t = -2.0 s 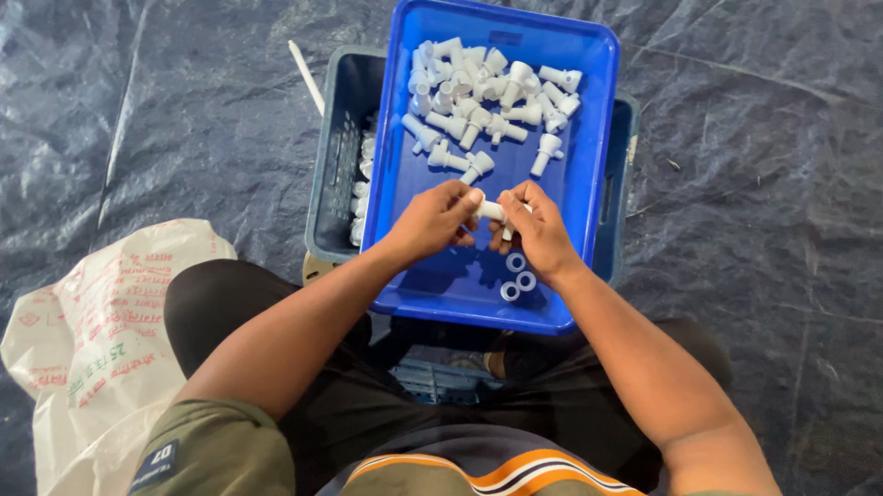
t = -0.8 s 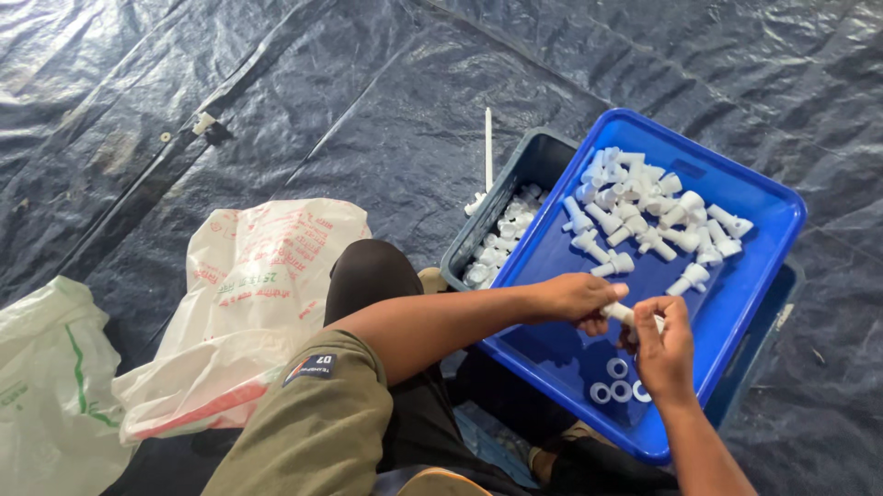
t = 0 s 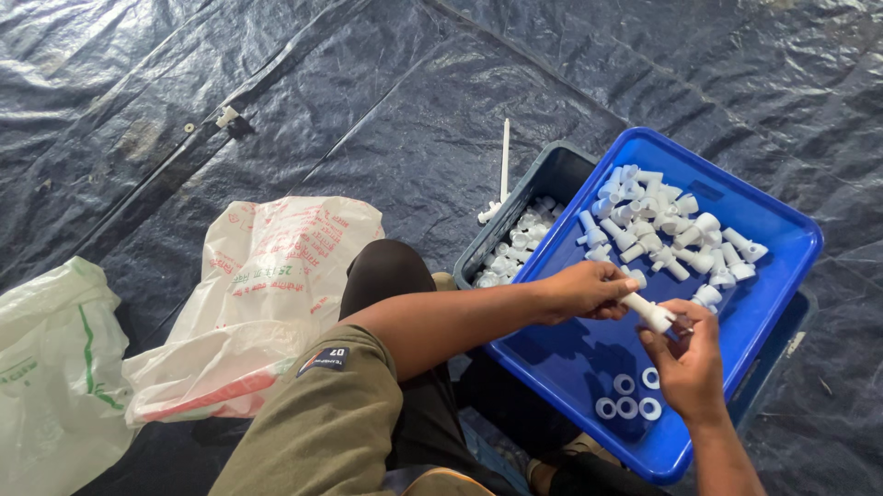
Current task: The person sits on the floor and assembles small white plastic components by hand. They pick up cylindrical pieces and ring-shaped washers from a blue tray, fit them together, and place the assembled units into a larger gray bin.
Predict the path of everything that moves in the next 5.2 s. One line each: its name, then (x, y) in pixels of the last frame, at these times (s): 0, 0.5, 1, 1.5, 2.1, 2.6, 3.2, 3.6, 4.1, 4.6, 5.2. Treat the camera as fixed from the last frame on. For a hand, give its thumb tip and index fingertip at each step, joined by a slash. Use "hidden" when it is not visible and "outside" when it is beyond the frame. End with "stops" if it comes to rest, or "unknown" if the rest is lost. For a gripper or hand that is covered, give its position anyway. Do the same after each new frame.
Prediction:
white plastic tap with ring nut: (648, 311) (656, 314) (646, 315) (647, 321) (646, 305) (645, 311) (568, 218) hidden hidden hidden hidden
white plastic tap body: (633, 278) (633, 278) (633, 278) (633, 278) (633, 278) (633, 278) (633, 278) (633, 278) (633, 278) (646, 320) (611, 363)
white plastic ring washer: (624, 384) (624, 384) (624, 384) (624, 384) (624, 384) (624, 384) (624, 384) (624, 384) (624, 384) (624, 384) (587, 379)
left hand: (633, 286)/(630, 297) (643, 311)/(644, 290) (635, 309)/(638, 291) (636, 315)/(643, 299) (635, 308)/(633, 290) (632, 315)/(644, 284) (570, 222)/(565, 199) (515, 225)/(507, 216) (575, 305)/(574, 279) (573, 338)/(575, 313) (560, 358)/(573, 331)
right hand: (646, 332)/(667, 310) (675, 326)/(678, 312) (651, 335)/(662, 315) (657, 329)/(655, 316) (645, 327)/(666, 308) (659, 327)/(659, 313) (667, 329)/(680, 302) (654, 329)/(672, 293) (645, 321)/(652, 282) (646, 327)/(639, 316) (599, 374)/(604, 358)

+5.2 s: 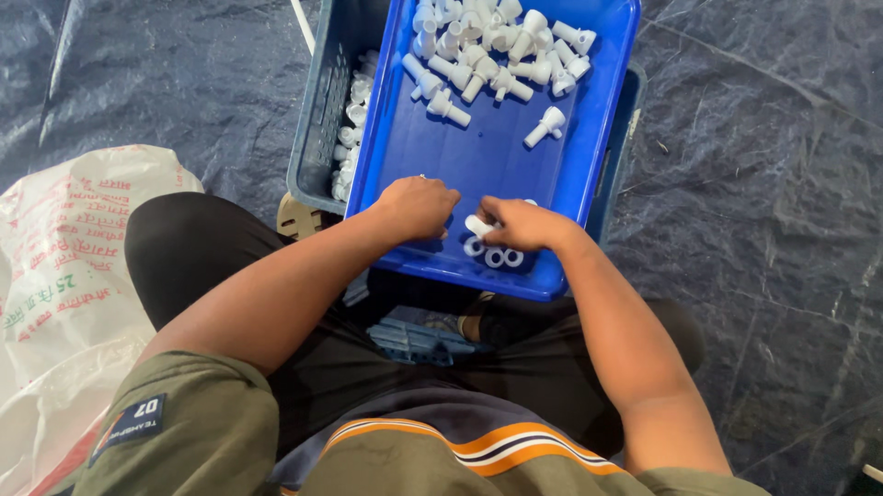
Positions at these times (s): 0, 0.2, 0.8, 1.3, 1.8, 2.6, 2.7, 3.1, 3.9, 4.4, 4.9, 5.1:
white plastic tap body: (487, 227) (493, 197) (513, 187) (519, 156) (515, 162) (528, 167) (523, 165) (522, 164) (519, 173) (518, 173) (505, 151) (509, 157)
white plastic ring washer: (473, 247) (462, 246) (470, 227) (486, 151) (488, 155) (494, 159) (489, 158) (487, 157) (492, 166) (484, 164) (473, 145) (477, 153)
left hand: (442, 239)/(445, 207) (446, 243)/(460, 215) (467, 229)/(469, 217) (483, 160)/(483, 146) (481, 148)/(482, 158) (484, 158)/(486, 147) (476, 148)/(489, 130) (498, 171)/(500, 151) (491, 165)/(483, 170) (494, 174)/(485, 161) (472, 133)/(473, 154) (482, 144)/(485, 147)
right hand: (481, 238)/(482, 220) (485, 211)/(489, 194) (503, 195)/(511, 178) (510, 172)/(516, 147) (509, 173)/(513, 152) (506, 172)/(513, 163) (501, 172)/(511, 164) (509, 167)/(512, 164) (497, 175)/(510, 169) (497, 176)/(506, 167) (513, 174)/(519, 153) (510, 176)/(518, 153)

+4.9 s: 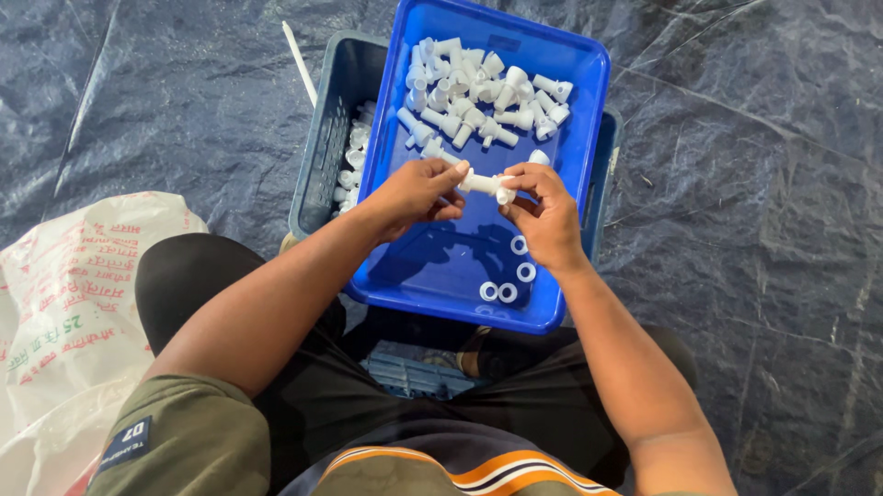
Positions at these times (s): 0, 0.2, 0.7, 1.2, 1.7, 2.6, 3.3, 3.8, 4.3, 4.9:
white plastic tap body: (490, 186) (493, 192) (490, 194) (492, 191) (490, 197) (492, 207) (498, 202) (502, 210) (494, 211) (501, 216)
white plastic ring washer: (464, 180) (467, 188) (469, 190) (464, 191) (462, 196) (470, 197) (478, 189) (480, 199) (473, 203) (484, 205)
left hand: (462, 169)/(463, 189) (471, 179)/(474, 182) (470, 180)/(472, 185) (473, 197)/(473, 184) (467, 177)/(467, 197) (475, 217)/(486, 182) (483, 205)/(486, 177) (485, 207)/(485, 188) (483, 216)/(485, 192) (482, 224)/(493, 189)
right hand: (501, 206)/(506, 187) (498, 208)/(505, 187) (498, 209)/(508, 187) (500, 206)/(511, 179) (498, 213)/(509, 188) (507, 210)/(505, 199) (502, 222)/(513, 199) (503, 232)/(513, 212) (503, 222)/(507, 211) (526, 201)/(500, 211)

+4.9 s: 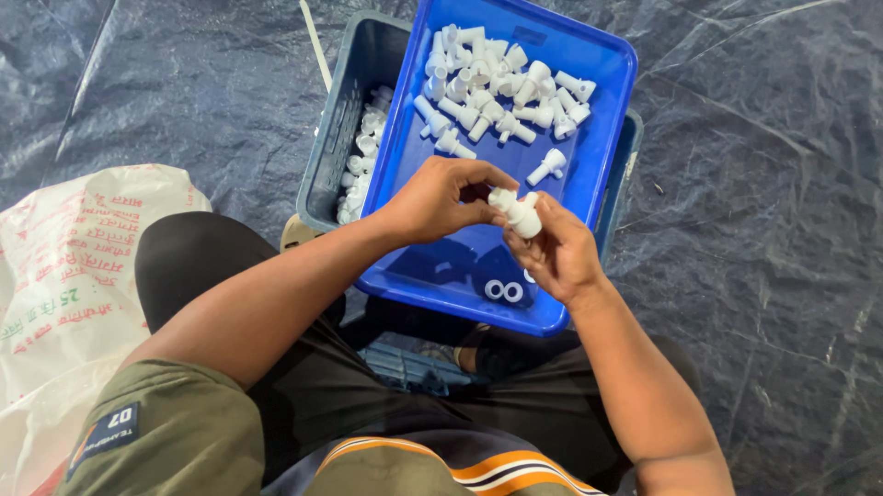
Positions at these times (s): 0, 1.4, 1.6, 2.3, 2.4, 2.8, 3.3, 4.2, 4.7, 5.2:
white plastic tap body: (548, 167) (551, 199) (529, 214) (505, 206) (504, 209) (502, 212) (502, 208) (528, 210) (518, 213) (525, 211)
white plastic ring washer: (529, 245) (529, 245) (515, 240) (439, 216) (447, 210) (486, 204) (490, 198) (532, 201) (515, 206) (536, 202)
left hand: (498, 220)/(512, 185) (400, 162)/(368, 130) (405, 169)/(375, 139) (436, 203)/(437, 197) (444, 219)/(437, 196) (473, 216)/(478, 190) (475, 199)/(479, 182) (492, 223)/(489, 209) (492, 183)/(480, 199) (498, 208)/(498, 190)
right hand: (543, 198)/(515, 207) (539, 212)/(549, 202) (515, 221)/(531, 210) (491, 213)/(503, 196) (488, 217)/(502, 199) (485, 218)/(495, 202) (492, 216)/(496, 195) (507, 199)/(504, 203) (493, 208)/(495, 206) (498, 208)/(504, 201)

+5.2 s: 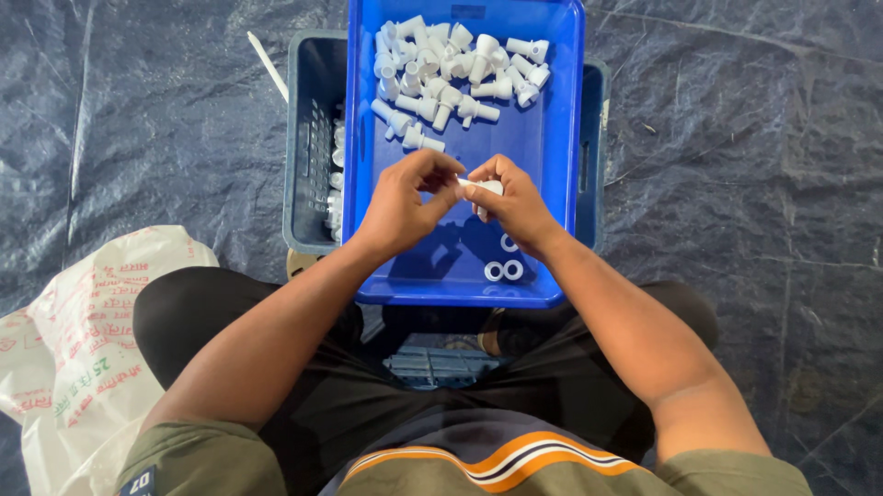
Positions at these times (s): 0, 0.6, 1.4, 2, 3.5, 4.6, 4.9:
white plastic tap body: (481, 189) (469, 176) (463, 180) (467, 177) (470, 184) (464, 183) (474, 183)
white plastic ring washer: (457, 182) (440, 173) (435, 178) (440, 172) (445, 180) (445, 175) (455, 178)
left hand: (460, 191)/(456, 173) (451, 188)/(444, 162) (443, 178)/(441, 169) (454, 190)/(452, 149) (461, 198)/(458, 160) (459, 196)/(455, 162) (462, 203)/(466, 158)
right hand: (467, 190)/(473, 182) (472, 193)/(469, 162) (472, 188)/(473, 169) (485, 173)/(477, 166) (489, 169)/(476, 170) (488, 172)/(474, 169) (496, 163)/(475, 170)

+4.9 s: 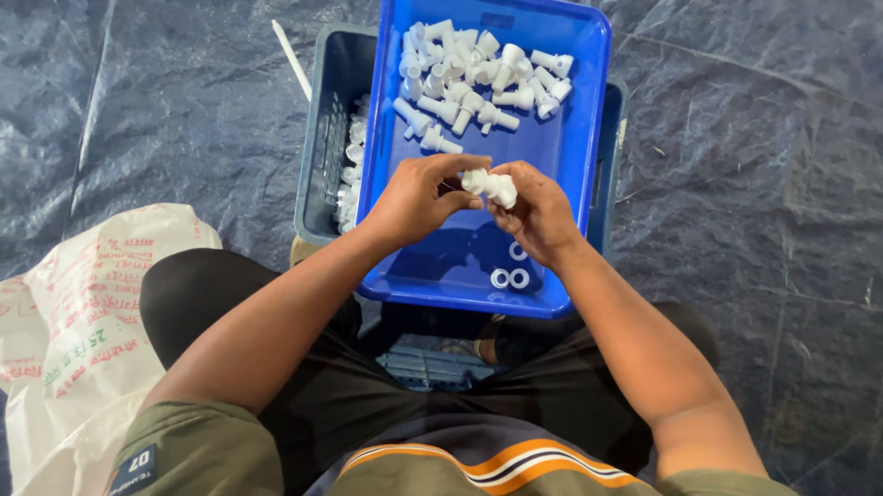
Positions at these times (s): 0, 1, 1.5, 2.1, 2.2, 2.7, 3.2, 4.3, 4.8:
white plastic tap body: (493, 186) (409, 137) hidden hidden hidden hidden hidden hidden hidden
white plastic tap body: (439, 141) (439, 141) (439, 141) (476, 213) (479, 225) (464, 234) (489, 177) (500, 205) (497, 206)
white plastic ring washer: (519, 251) (519, 251) (519, 251) (519, 251) hidden hidden hidden (456, 198) (456, 202)
left hand: (480, 205)/(487, 161) (407, 151)/(390, 122) (346, 164)/(311, 148) (387, 180)/(359, 148) (391, 183)/(363, 153) (426, 213)/(401, 184) (484, 229)/(468, 203) (465, 212)/(460, 182) (466, 175)/(468, 202)
right hand: (515, 168)/(493, 174) (503, 179)/(503, 155) (468, 197)/(451, 160) (499, 234)/(506, 212) (497, 249)/(508, 206) (483, 236)/(474, 219) (474, 189)/(471, 176) (479, 215)/(480, 200) (482, 217)/(481, 203)

